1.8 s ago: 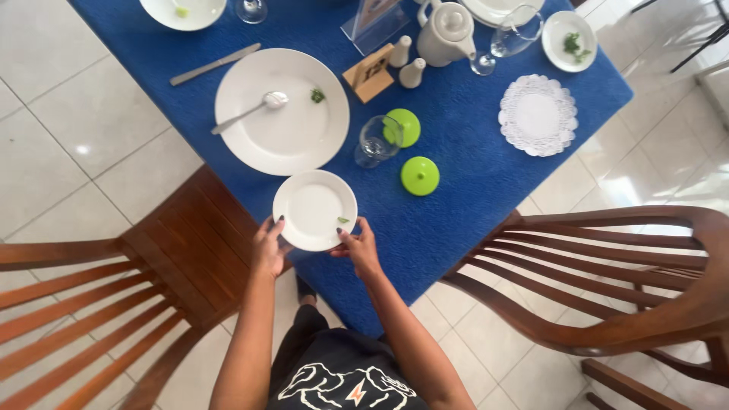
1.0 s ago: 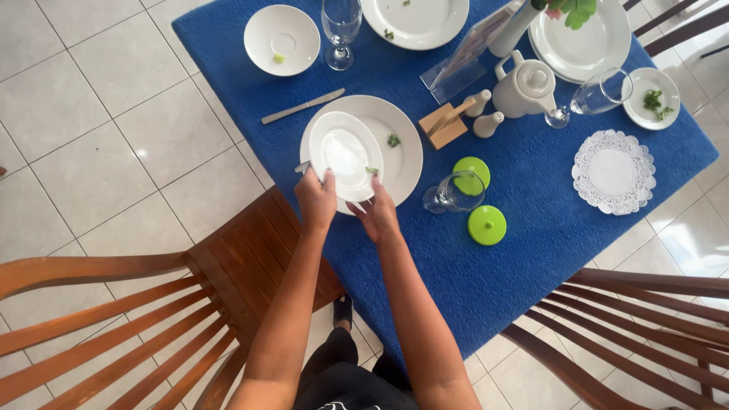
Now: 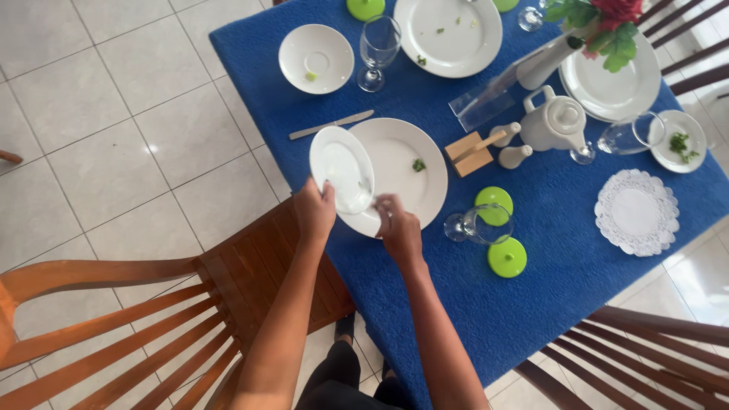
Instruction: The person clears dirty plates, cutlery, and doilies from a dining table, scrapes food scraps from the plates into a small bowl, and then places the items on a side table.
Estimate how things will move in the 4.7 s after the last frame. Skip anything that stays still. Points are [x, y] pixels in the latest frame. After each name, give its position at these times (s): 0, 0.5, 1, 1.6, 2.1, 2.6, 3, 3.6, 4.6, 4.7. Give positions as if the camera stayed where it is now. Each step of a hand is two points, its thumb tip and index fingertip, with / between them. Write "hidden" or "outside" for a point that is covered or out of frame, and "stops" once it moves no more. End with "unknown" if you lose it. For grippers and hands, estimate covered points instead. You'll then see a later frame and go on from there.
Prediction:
small white side plate: [342, 170] [323, 187] [328, 268] [47, 409] outside [248, 227] [550, 382] [688, 323] outside outside
metal spoon: [370, 196] [366, 234] hidden hidden outside outside hidden outside outside outside
pale green food scrap: [310, 76] [310, 76] [310, 76] [310, 76] [310, 76] [310, 76] [310, 76] [310, 76] [594, 313] [600, 317]
left hand: [326, 181]/[324, 187] [310, 200]/[305, 197] [312, 271]/[318, 265] [86, 394]/[104, 366] outside/[15, 390] [221, 231]/[230, 214] [481, 312]/[488, 305] [625, 280]/[623, 280] [700, 228]/[699, 230] [700, 231]/[699, 233]
right hand: [385, 206]/[385, 195] [386, 217]/[387, 210] [397, 270]/[398, 250] [171, 341]/[172, 312] [65, 344]/[74, 310] [304, 251]/[325, 232] outside outside [645, 358]/[632, 361] [649, 364]/[632, 362]

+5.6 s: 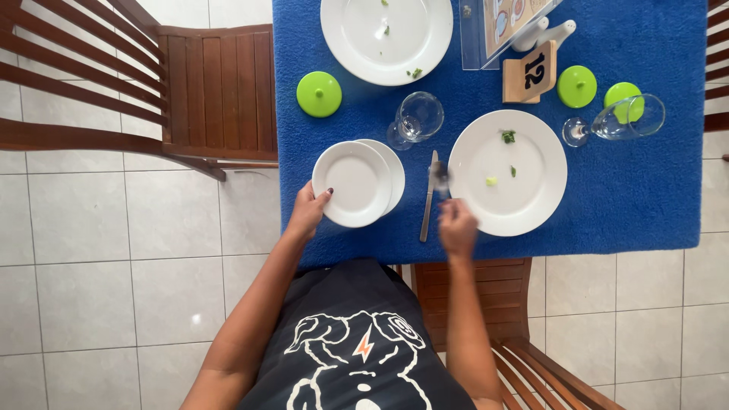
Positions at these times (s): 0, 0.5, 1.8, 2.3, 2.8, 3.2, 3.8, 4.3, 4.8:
small white side plate: [351, 183] [351, 183] [635, 155] stops
metal spoon: [443, 191] [392, 189] [578, 181] [577, 192] [612, 206] [676, 204] [352, 21] outside outside
large white dinner plate: [507, 172] [507, 172] [507, 172] [512, 170] [543, 174] [542, 168] [215, 82] [87, 67] outside
pale green food scrap: [491, 180] [491, 180] [491, 180] [491, 180] [522, 181] [509, 182] [214, 109] [113, 99] outside
left hand: [330, 188]/[331, 180] [332, 190]/[329, 179] [446, 184]/[440, 169] [460, 160]/[452, 160] [486, 158]/[482, 157] [443, 159]/[438, 162] [116, 121]/[136, 115] [12, 141]/[43, 131] outside
right hand: [451, 200]/[444, 203] [385, 195]/[396, 207] [557, 180]/[564, 188] [556, 191]/[559, 201] [586, 200]/[590, 212] [617, 201]/[618, 211] [315, 54]/[332, 65] outside outside

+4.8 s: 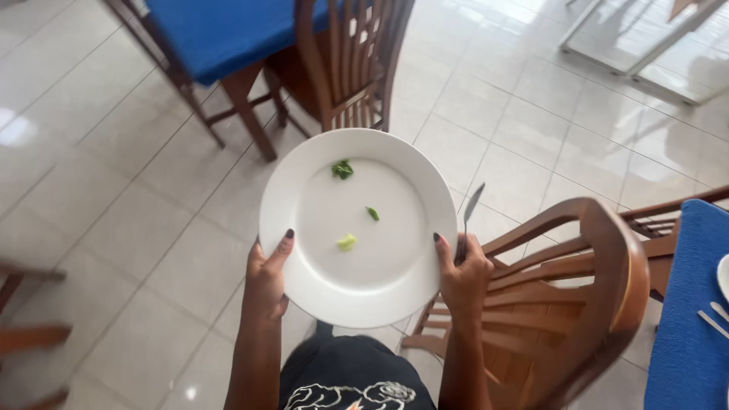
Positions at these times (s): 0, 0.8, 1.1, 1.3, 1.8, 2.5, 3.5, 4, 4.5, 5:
metal spoon: [466, 224] [500, 209] [548, 284] [540, 328] outside outside outside outside outside [623, 384]
large white dinner plate: [358, 228] [434, 133] [523, 179] [559, 225] [597, 353] outside outside outside outside [711, 221]
pale green food scrap: [346, 241] [407, 149] [485, 183] [516, 225] [537, 344] outside outside stops
left hand: [288, 237]/[290, 223] [387, 112]/[386, 108] [488, 134]/[487, 133] [549, 174]/[553, 174] [613, 298]/[620, 308] outside outside outside [692, 377]/[705, 386] [653, 184]/[655, 186]
right hand: [438, 237]/[445, 245] [490, 191]/[492, 206] [546, 250]/[546, 260] [551, 299]/[548, 316] outside outside outside outside outside [634, 375]/[646, 379]

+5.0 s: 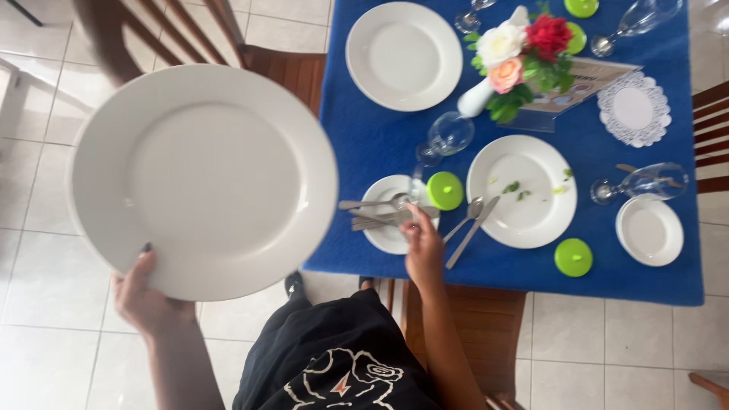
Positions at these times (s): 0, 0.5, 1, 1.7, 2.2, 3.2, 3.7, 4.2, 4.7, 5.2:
metal spoon: [415, 203] [389, 154] [380, 155] [352, 199] [368, 180] stops
large white dinner plate: [203, 182] [162, 181] [282, 110] [371, 63] [378, 59] [404, 65] stops
large white dinner plate: [522, 191] [522, 191] [522, 191] [522, 191] [522, 191] [522, 191] [522, 191] [522, 191] [522, 191] [526, 207]
metal table knife: [472, 232] [472, 232] [472, 232] [472, 232] [472, 232] [472, 232] [472, 226] [527, 267] [538, 251] [538, 262]
metal spoon: [462, 222] [462, 222] [462, 222] [462, 222] [462, 222] [462, 222] [462, 222] [476, 232] [441, 254] [436, 259]
pale green food scrap: [559, 189] [559, 189] [559, 189] [559, 189] [559, 189] [559, 189] [559, 189] [559, 189] [559, 189] [557, 210]
left hand: [152, 256]/[155, 240] [103, 231]/[104, 209] [221, 134]/[218, 120] [333, 53]/[329, 51] [345, 55]/[325, 56] [341, 107]/[323, 110] [430, 226]/[432, 222] [458, 248]/[448, 248] [428, 267]/[424, 263] [433, 267]/[429, 267]
right hand: [412, 224]/[412, 205] [371, 167]/[377, 149] [375, 151]/[357, 157] [381, 109]/[375, 116] [382, 103]/[378, 115] [399, 199]/[397, 200] [449, 248]/[452, 250] [489, 277]/[490, 278] [502, 247]/[496, 254] [503, 253]/[500, 258]

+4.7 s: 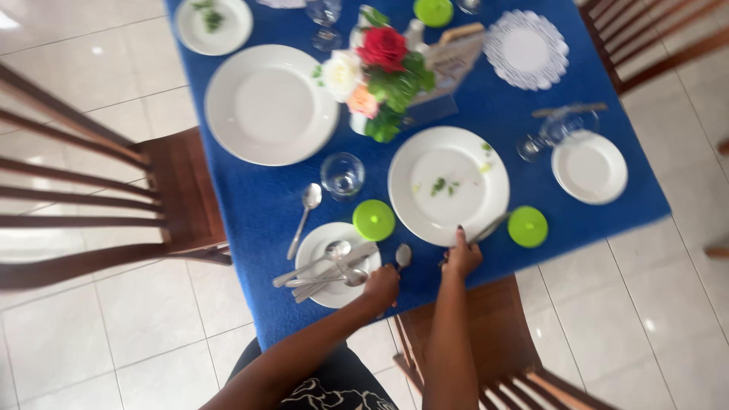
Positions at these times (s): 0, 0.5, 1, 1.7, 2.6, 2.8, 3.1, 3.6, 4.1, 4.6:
large white dinner plate: [449, 186] [451, 193] [452, 218] [330, 312] outside outside outside outside outside outside
metal table knife: [481, 236] [486, 243] [483, 284] [446, 353] outside outside outside outside outside outside
metal spoon: [398, 271] [398, 276] [369, 317] stops
pale green food scrap: [485, 167] [489, 174] [492, 198] [381, 236] outside outside outside outside outside outside
left hand: [397, 282]/[392, 279] [401, 280]/[398, 281] [389, 248]/[397, 247] [249, 296]/[282, 278] outside outside outside outside outside outside
right hand: [459, 228]/[457, 237] [463, 233]/[463, 238] [470, 264]/[472, 264] [408, 356]/[424, 326] outside outside outside outside outside outside

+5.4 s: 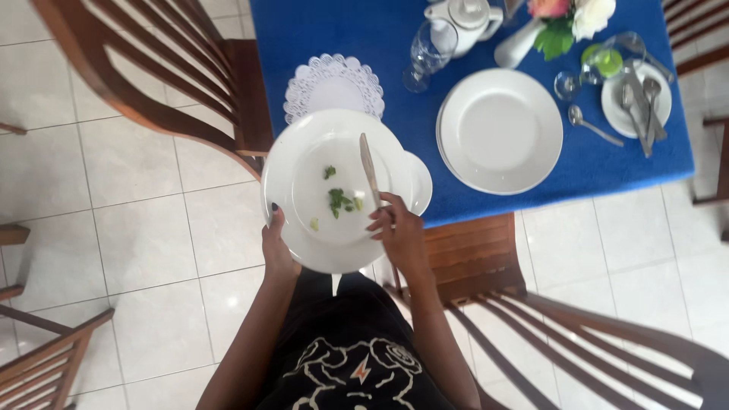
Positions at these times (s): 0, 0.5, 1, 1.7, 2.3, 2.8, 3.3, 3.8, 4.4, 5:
large white dinner plate: [336, 190] [343, 151] [335, 113] [326, 101] [315, 96] [316, 94] [317, 89] [326, 94] [331, 95] [322, 93]
metal table knife: [374, 186] [344, 166] [356, 154] [339, 147] [363, 161] [350, 159] [319, 156] [319, 155] [327, 163] [344, 166]
pale green food scrap: [358, 203] [363, 162] [363, 133] hidden hidden hidden hidden hidden hidden hidden
left hand: [276, 207]/[292, 197] [290, 175]/[304, 169] [285, 133]/[295, 128] [281, 113]/[287, 108] [272, 105]/[284, 104] [275, 102]/[284, 101] [273, 98]/[288, 100] [284, 98]/[298, 101] [290, 97]/[303, 102] [279, 94]/[295, 100]
right hand: [382, 211]/[376, 192] [339, 192]/[346, 182] [351, 177]/[358, 173] [336, 173]/[342, 169] [355, 183]/[363, 179] [349, 180]/[354, 177] [317, 184]/[322, 186] [318, 185]/[323, 185] [327, 193]/[330, 193] [339, 191]/[345, 188]

